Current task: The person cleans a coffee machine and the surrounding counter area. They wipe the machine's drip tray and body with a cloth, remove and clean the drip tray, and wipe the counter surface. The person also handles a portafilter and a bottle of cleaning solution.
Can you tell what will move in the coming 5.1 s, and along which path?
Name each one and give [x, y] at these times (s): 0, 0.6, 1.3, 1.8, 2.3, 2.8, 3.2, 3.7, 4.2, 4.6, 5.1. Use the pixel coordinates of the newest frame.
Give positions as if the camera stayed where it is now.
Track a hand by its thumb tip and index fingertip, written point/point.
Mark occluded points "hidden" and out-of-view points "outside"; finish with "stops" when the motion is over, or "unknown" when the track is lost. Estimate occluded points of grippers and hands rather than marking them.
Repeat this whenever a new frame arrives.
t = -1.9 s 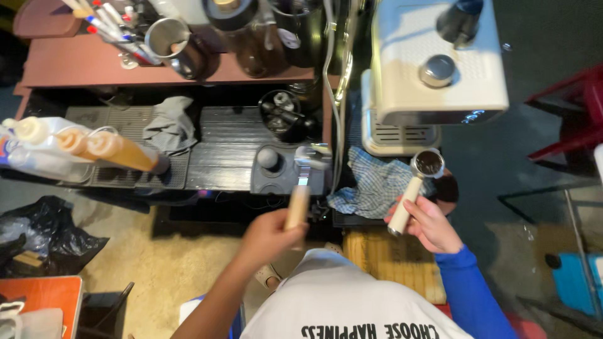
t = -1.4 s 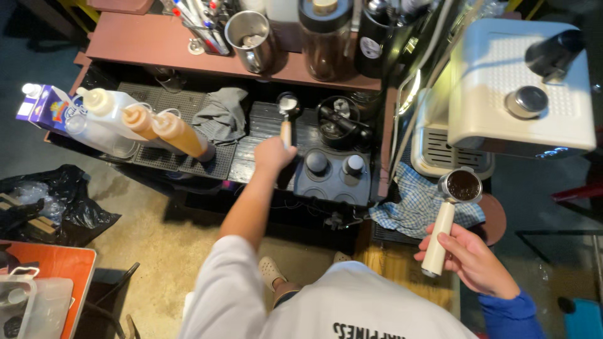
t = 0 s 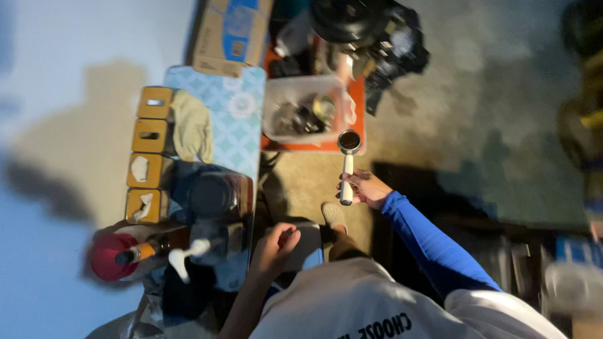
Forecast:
white-handled portafilter: [349, 167] [302, 123] hidden hidden hidden hidden hidden hidden hidden hidden hidden
left hand: [299, 235]/[294, 231] [277, 221]/[273, 222] [288, 225]/[291, 225] outside outside outside outside outside outside outside outside
right hand: [346, 176]/[342, 178] [301, 127]/[303, 133] [315, 157]/[302, 167] outside outside outside outside outside outside outside outside

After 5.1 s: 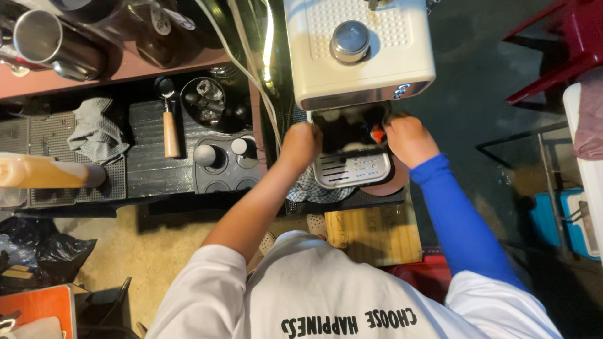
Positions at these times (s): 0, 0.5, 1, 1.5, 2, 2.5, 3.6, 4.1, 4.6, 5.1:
black drip tray: [350, 130] [343, 188] [250, 220] [92, 281] outside outside outside stops
left hand: [319, 133]/[317, 136] [312, 198]/[309, 199] [216, 240]/[213, 242] [59, 317]/[62, 318] outside outside outside [13, 336]/[14, 329] [189, 227]/[191, 216] [309, 206]/[300, 187]
right hand: [389, 125]/[391, 128] [381, 186]/[386, 189] [284, 217]/[289, 214] [103, 271]/[107, 267] outside outside outside [26, 279]/[36, 287] [244, 198]/[243, 188] [387, 175]/[387, 175]

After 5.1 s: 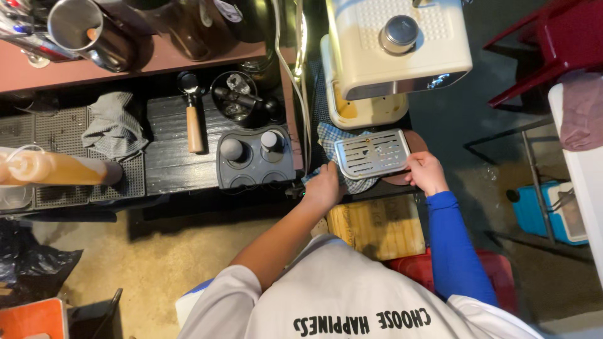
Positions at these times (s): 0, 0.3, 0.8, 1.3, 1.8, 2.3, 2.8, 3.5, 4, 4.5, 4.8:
slotted metal drip grate: [373, 154] [387, 160] [224, 199] outside outside outside hidden hidden hidden hidden hidden
blue checked cloth: [341, 155] [336, 158] [124, 301] outside outside outside outside [343, 198] [342, 85] [341, 87] [346, 101]
left hand: [341, 189]/[331, 170] [345, 186]/[339, 177] [57, 322]/[72, 307] outside outside outside outside [280, 261]/[280, 223] [332, 189]/[332, 175] [340, 175]/[340, 166] [337, 173]/[339, 164]
right hand: [410, 158]/[410, 158] [428, 168]/[423, 166] [290, 184]/[283, 181] outside outside outside outside [358, 194]/[345, 185] [339, 102]/[357, 81] [336, 103]/[348, 82] [355, 102]/[360, 86]

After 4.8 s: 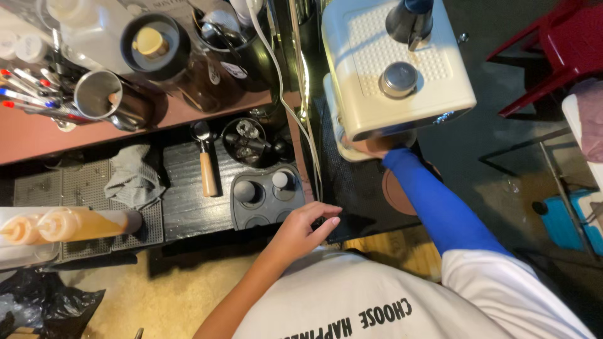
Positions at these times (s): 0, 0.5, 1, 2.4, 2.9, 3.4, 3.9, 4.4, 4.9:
blue checked cloth: [345, 137] [352, 141] [349, 145] [359, 175] [341, 162] [379, 158] [337, 147] [343, 164] [375, 151]
left hand: [335, 222]/[337, 211] [338, 217]/[341, 208] [339, 222]/[342, 213] [329, 224]/[333, 215] [338, 223]/[343, 215] [336, 218]/[340, 211] [345, 220]/[349, 213] [343, 224]/[346, 216] [345, 231]/[348, 222]
right hand: [353, 138]/[357, 122] [349, 146]/[358, 124] [346, 145]/[354, 127] [361, 169]/[361, 143] [340, 155]/[344, 144] [397, 134]/[400, 128] [341, 162]/[343, 141] [352, 180]/[350, 162] [384, 127]/[394, 108]

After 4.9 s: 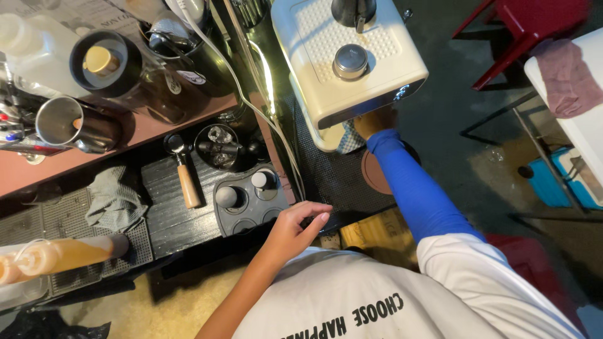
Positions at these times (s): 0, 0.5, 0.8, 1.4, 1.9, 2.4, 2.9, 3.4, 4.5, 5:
blue checked cloth: [351, 137] [352, 137] [361, 142] [313, 137] [338, 158] [344, 147] [334, 174] [336, 144] [330, 149] [348, 151]
left hand: [326, 217]/[328, 208] [326, 222]/[329, 214] [316, 228]/[318, 218] [316, 225]/[318, 216] [328, 224]/[331, 216] [310, 218]/[313, 209] [303, 212]/[305, 205] [300, 218]/[303, 209] [298, 224]/[300, 216] [290, 221]/[293, 212]
right hand: [357, 113]/[363, 92] [351, 100]/[360, 82] [362, 121]/[366, 113] [310, 121]/[315, 101] [334, 140]/[339, 130] [331, 120]/[337, 107] [323, 157]/[323, 150] [320, 117]/[326, 96] [306, 116]/[316, 102] [355, 119]/[354, 109]

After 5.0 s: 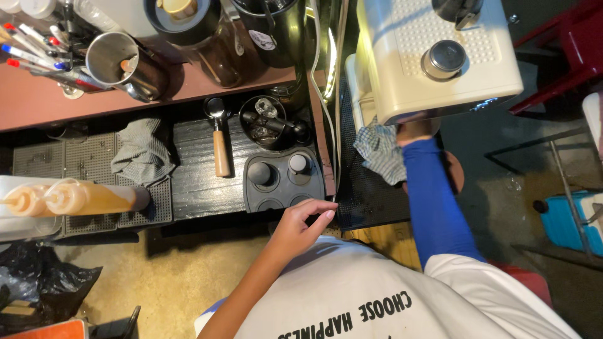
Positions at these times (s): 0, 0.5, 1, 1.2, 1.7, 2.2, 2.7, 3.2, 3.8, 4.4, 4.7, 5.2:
blue checked cloth: [381, 151] [368, 150] [379, 152] [383, 161] [380, 165] [395, 181] [406, 167] [361, 120] [412, 160] [377, 152] [361, 194] [192, 276]
left hand: [332, 213]/[335, 204] [326, 216]/[329, 207] [330, 216]/[334, 208] [340, 217]/[344, 209] [345, 205]/[348, 196] [365, 199]/[369, 176] [380, 201]/[376, 181] [346, 208]/[346, 195] [362, 204]/[362, 192] [335, 211]/[338, 200] [290, 234]/[296, 222] [194, 298]/[168, 252]
right hand: [397, 120]/[397, 109] [362, 99]/[365, 101] [371, 110]/[371, 112] [373, 126]/[376, 128] [392, 138]/[381, 137] [414, 178]/[413, 173] [423, 157]/[421, 147] [363, 125]/[368, 107] [398, 117]/[400, 101] [370, 121]/[370, 117] [373, 168]/[357, 158] [199, 257]/[192, 253]

